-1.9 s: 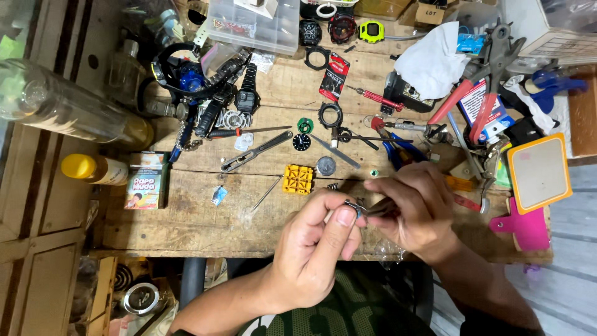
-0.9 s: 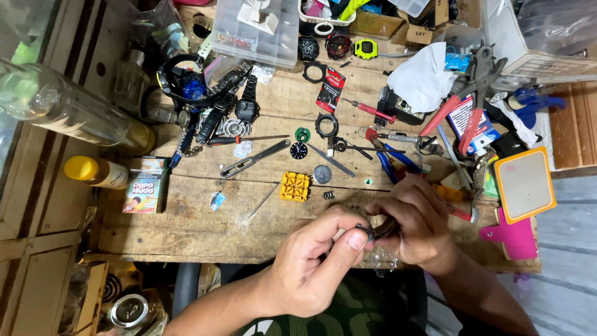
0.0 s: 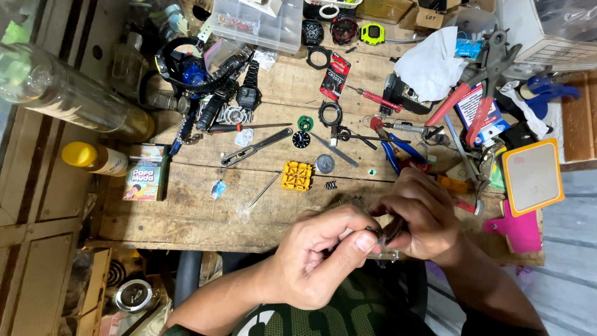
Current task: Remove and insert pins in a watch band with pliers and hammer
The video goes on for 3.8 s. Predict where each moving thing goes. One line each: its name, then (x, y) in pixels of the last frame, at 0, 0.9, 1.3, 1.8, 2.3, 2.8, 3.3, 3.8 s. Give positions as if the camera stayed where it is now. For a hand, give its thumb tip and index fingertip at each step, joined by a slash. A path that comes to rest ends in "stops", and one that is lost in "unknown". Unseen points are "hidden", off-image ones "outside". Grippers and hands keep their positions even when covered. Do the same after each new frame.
metal link wristwatch: (373, 233) (376, 230) (362, 215) (361, 220) (395, 276) (394, 289) (377, 278) (320, 258)
red-handled pliers: (395, 228) (394, 223) (430, 185) (417, 166) (422, 173) stops
left hand: (369, 238)/(378, 248) (368, 235)/(379, 241) (356, 224)/(374, 214) (355, 227)/(378, 217) (387, 281)/(399, 248) (380, 300)/(368, 262) (327, 280)/(321, 261) (287, 242)/(283, 235)
right hand: (383, 245)/(381, 203) (379, 238)/(374, 193) (412, 189)/(428, 178) (411, 177)/(424, 163) (402, 274)/(400, 256) (484, 328)/(483, 300) (493, 290)/(469, 264) (369, 239)/(373, 238)

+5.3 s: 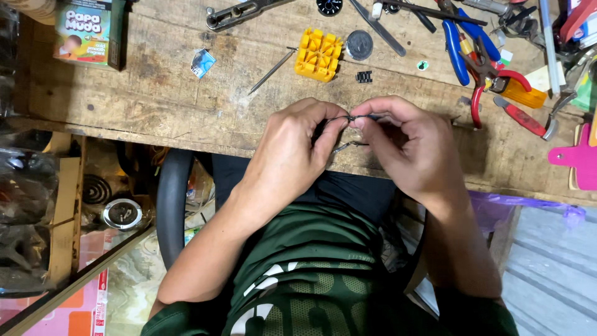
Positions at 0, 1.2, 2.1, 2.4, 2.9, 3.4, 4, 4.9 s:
metal link wristwatch: (353, 121) (350, 129) (349, 129) (351, 129) (353, 137) (351, 130) (340, 133) (342, 131)
left hand: (342, 122)/(347, 120) (341, 124)/(345, 133) (337, 129)/(342, 132) (340, 126)/(342, 132) (348, 130)/(350, 138) (340, 127)/(345, 133) (330, 130)/(327, 133) (335, 129)/(333, 132)
right hand: (363, 124)/(359, 116) (358, 124)/(355, 124) (361, 127)/(355, 120) (359, 131)/(355, 118) (360, 134)/(359, 126) (364, 127)/(360, 115) (346, 128)/(344, 122) (341, 135)/(348, 121)

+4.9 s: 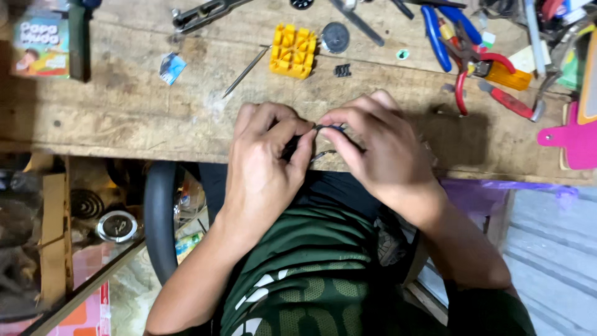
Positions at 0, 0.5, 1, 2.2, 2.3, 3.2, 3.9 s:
small white-tipped hammer: hidden outside outside (443, 138) (356, 146) (418, 148) (348, 153)
right hand: (322, 135)/(327, 120) (473, 52)/(475, 41) unknown

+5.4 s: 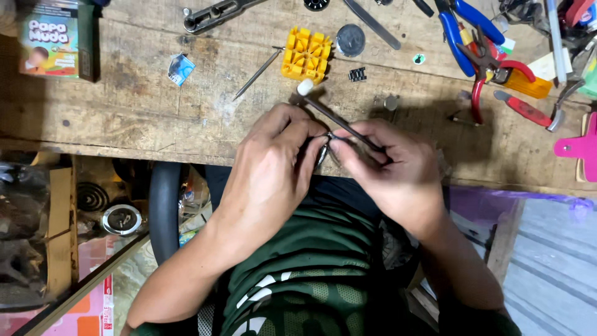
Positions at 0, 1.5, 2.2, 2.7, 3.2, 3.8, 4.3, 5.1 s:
metal link wristwatch: (327, 143) (377, 182) (380, 194) (375, 205) (378, 195) (372, 205) (371, 198) (395, 198)
small white-tipped hammer: (331, 116) (356, 121) (352, 139) (347, 148) (367, 145) (345, 156) (354, 106) (357, 132)
left hand: (324, 138)/(325, 134) (357, 188)/(357, 198) (360, 208)/(363, 205) (366, 209)/(368, 206) (363, 208)/(367, 200) (326, 219)/(335, 222) (354, 208)/(351, 188) (395, 219)/(392, 198)
right hand: (338, 147)/(345, 137) (382, 180)/(366, 157) (388, 194)/(371, 161) (382, 201)/(365, 176) (383, 193)/(375, 166) (375, 211)/(360, 189) (395, 133)/(391, 119) (399, 193)/(394, 163)

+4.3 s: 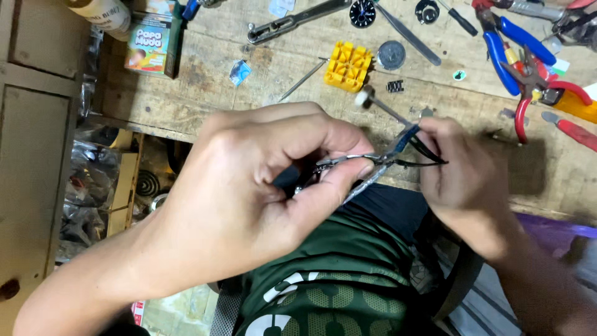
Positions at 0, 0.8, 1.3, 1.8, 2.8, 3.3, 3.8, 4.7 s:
metal link wristwatch: (382, 162) (408, 175) (402, 175) (402, 177) (375, 180) (377, 182) (377, 177) (337, 141)
small white-tipped hammer: (387, 110) (382, 121) (382, 121) (382, 121) (382, 121) (382, 121) (382, 121) (388, 110)
left hand: (365, 168)/(366, 156) (399, 176)/(401, 164) (363, 185)/(375, 178) (353, 179)/(363, 179) (349, 178)/(351, 187) (363, 180)/(361, 194) (363, 180)/(363, 186) (325, 137)/(314, 145)
right hand: (426, 138)/(423, 125) (417, 179)/(414, 151) (422, 172)/(401, 155) (424, 175)/(398, 163) unknown

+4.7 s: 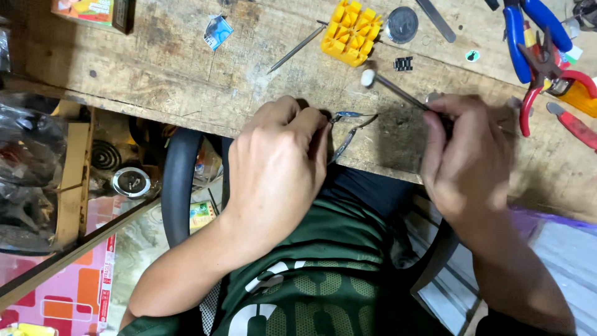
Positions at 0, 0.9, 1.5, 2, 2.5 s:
metal link wristwatch: (341, 129) (332, 131) (334, 122) stops
small white-tipped hammer: (399, 93) (372, 149) (447, 171) (364, 138) (437, 171)
right hand: (433, 116)/(438, 104) (410, 186)/(402, 174) (417, 188)/(407, 173) (426, 192)/(415, 181) (429, 181)/(427, 169)

